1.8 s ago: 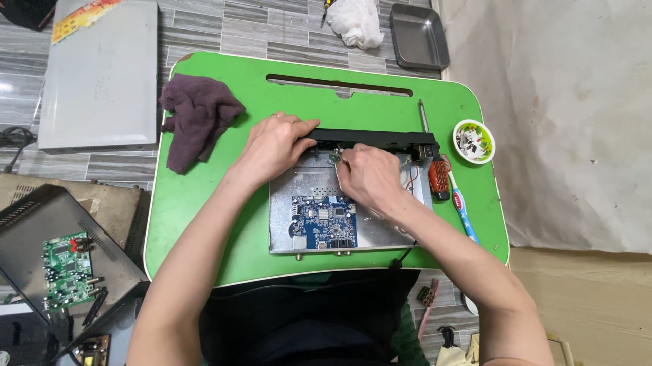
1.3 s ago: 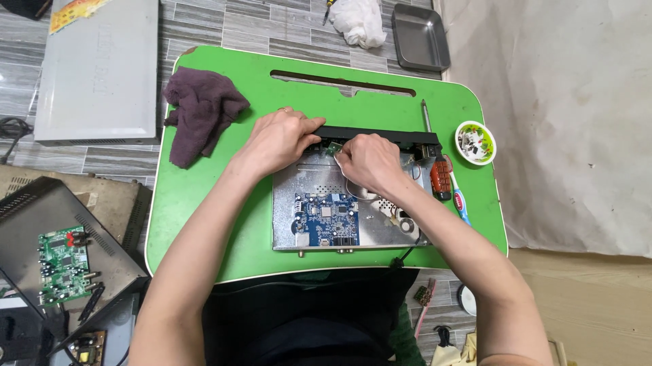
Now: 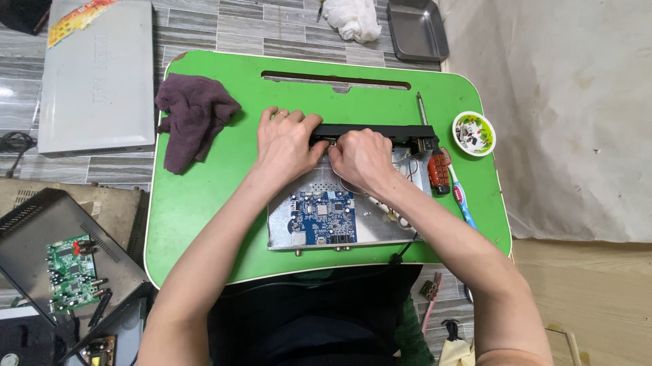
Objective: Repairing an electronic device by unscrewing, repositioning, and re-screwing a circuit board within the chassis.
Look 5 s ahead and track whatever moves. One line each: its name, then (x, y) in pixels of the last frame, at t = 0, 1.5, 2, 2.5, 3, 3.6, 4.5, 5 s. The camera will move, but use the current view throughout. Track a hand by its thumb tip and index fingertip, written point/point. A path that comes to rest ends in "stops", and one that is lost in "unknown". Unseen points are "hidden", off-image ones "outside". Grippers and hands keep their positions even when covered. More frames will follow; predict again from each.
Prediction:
left hand: (320, 146)/(318, 125) (322, 149)/(321, 117) (323, 144)/(321, 109) (321, 143)/(319, 113) (322, 145)/(319, 117) (321, 144)/(319, 116) (310, 138)/(318, 115) (307, 137)/(319, 114)
right hand: (334, 149)/(345, 162) (487, 142)/(484, 135) (480, 139)/(475, 132) (492, 138)/(483, 137) (492, 135)/(481, 135) (476, 131)/(471, 125) (466, 131)/(462, 126) (468, 131)/(466, 128)

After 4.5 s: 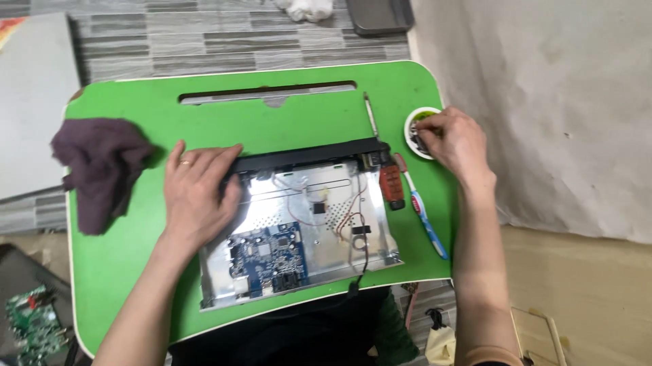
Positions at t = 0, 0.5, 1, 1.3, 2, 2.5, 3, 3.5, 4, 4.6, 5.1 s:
orange-handled screwdriver: (385, 157) (385, 157) (385, 157) (385, 157) (385, 157) (385, 157) (386, 156) (391, 152) (401, 146) (396, 258) (376, 265)
small metal screw: hidden hidden hidden hidden hidden (315, 259) (285, 214) (280, 204) (275, 196) (279, 200) (280, 206)
left hand: (236, 176)/(239, 151) (232, 176)/(240, 150) (231, 178)/(240, 150) (229, 179)/(240, 151) (261, 190)/(274, 180) (318, 264)/(326, 255) (279, 222)/(282, 206) (272, 209)/(283, 193) (264, 199)/(276, 185) (267, 206)/(275, 194) (271, 210)/(280, 198)
right hand: (421, 134)/(417, 129) (425, 132)/(422, 129) (437, 136)/(435, 128) (432, 132)/(431, 139) (415, 177)/(414, 173) (317, 259)/(316, 261) (390, 202)/(405, 184) (391, 199)/(401, 176) (403, 179)/(413, 169) (423, 317)/(433, 288) (389, 326)/(407, 291)

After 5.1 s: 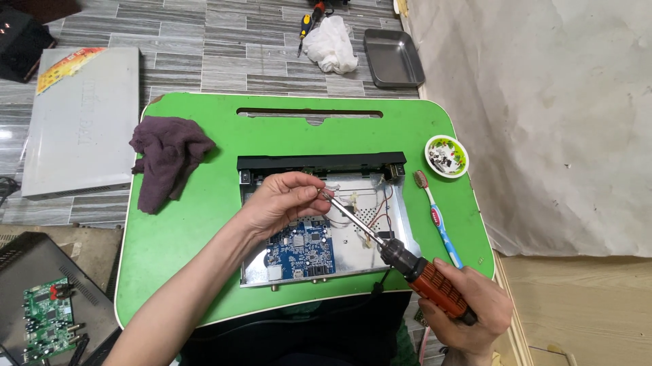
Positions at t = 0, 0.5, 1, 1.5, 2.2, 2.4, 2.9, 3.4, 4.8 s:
orange-handled screwdriver: (401, 258) (402, 264) (399, 271) (377, 280) (363, 278) (358, 274) (380, 279) (457, 283) (493, 279)
small metal screw: (322, 192) (323, 197) (323, 203) (328, 206) (327, 199) (319, 195) (343, 197) hidden hidden
left hand: (315, 193)/(322, 186) (316, 198)/(325, 192) (320, 204)/(327, 198) (325, 208)/(333, 199) (281, 190)/(277, 182) (282, 183)/(274, 168) (340, 196)/(350, 185) (419, 167)/(420, 168) (447, 164)/(445, 157)
right hand: (422, 294)/(438, 263) (420, 299)/(440, 267) (413, 306)/(426, 275) (383, 318)/(389, 278) (371, 311)/(368, 284) (365, 305)/(359, 284) (392, 317)/(389, 286) (471, 319)/(461, 286) (503, 313)/(488, 288)

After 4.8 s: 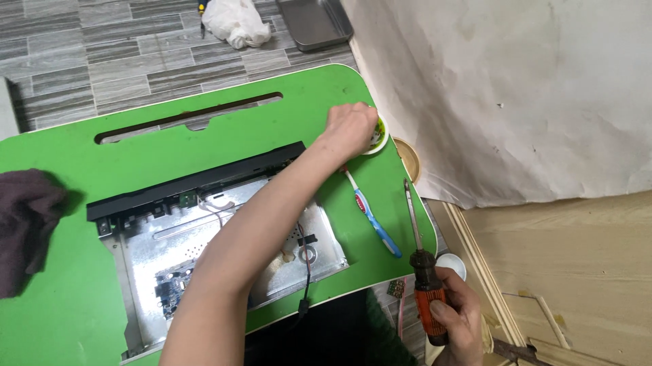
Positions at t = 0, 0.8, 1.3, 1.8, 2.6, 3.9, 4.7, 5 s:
orange-handled screwdriver: (424, 266) (331, 322) (292, 330) (275, 344) (280, 355) (284, 324) (271, 324) (259, 307)
small metal screw: hidden (211, 247) (182, 253) (185, 267) (185, 297) (212, 237) (205, 237) (191, 235)
left hand: (370, 135)/(366, 127) (203, 255)/(213, 243) (174, 263)/(188, 243) (177, 272)/(189, 261) (175, 299)/(190, 288) (145, 223)/(121, 216) (165, 212)/(166, 215) (166, 218)/(166, 222)
right hand: (436, 306)/(425, 273) outside/(354, 311) outside/(305, 324) outside/(283, 341) outside/(294, 350) (305, 363)/(291, 327) (288, 361)/(271, 334) (282, 341)/(268, 326)

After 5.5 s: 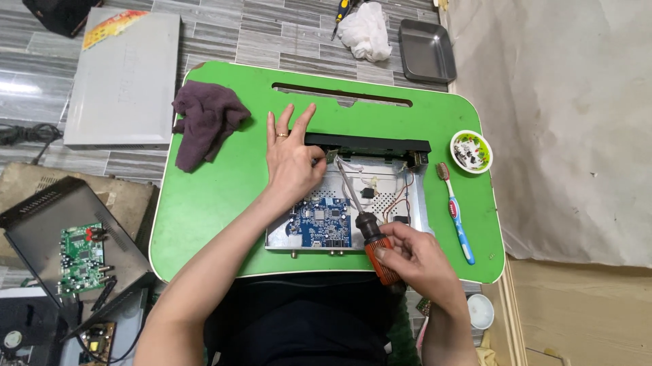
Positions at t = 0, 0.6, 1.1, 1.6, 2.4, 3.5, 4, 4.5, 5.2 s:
orange-handled screwdriver: (368, 225) (364, 217) (360, 214) (358, 211) (352, 210) (351, 207) stops
small metal screw: (337, 160) (335, 157) (332, 155) (331, 153) (327, 152) stops
left hand: (321, 160)/(324, 161) (324, 158)/(325, 157) (323, 159)/(325, 156) (321, 161)/(322, 156) (323, 153)/(319, 157) (324, 152)/(320, 131) (322, 151)/(321, 130) (323, 149)/(320, 131) (323, 153)/(312, 130)
right hand: (379, 251)/(375, 239) (378, 240)/(374, 228) (369, 238)/(369, 223) (365, 237)/(368, 220) (356, 237)/(364, 221) (357, 232)/(364, 213) (342, 241)/(359, 215) (354, 232)/(357, 223) (350, 244)/(340, 226)

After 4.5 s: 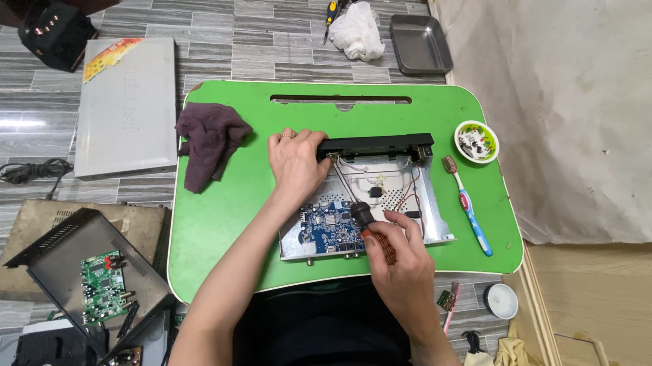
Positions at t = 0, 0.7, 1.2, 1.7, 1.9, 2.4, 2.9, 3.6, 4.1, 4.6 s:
left hand: (328, 157)/(324, 139) (328, 161)/(316, 139) (326, 160)/(324, 156) (327, 157)/(327, 159) (327, 158)/(328, 159) (327, 157)/(327, 157) (323, 153)/(317, 158) (324, 152)/(322, 133) stops
right hand: (368, 238)/(370, 229) (365, 250)/(354, 234) (367, 252)/(354, 237) (366, 254)/(354, 241) (366, 256)/(353, 245) (363, 257)/(351, 244) (355, 251)/(345, 240) (360, 248)/(359, 236) (364, 254)/(381, 230) (373, 253)/(371, 235)

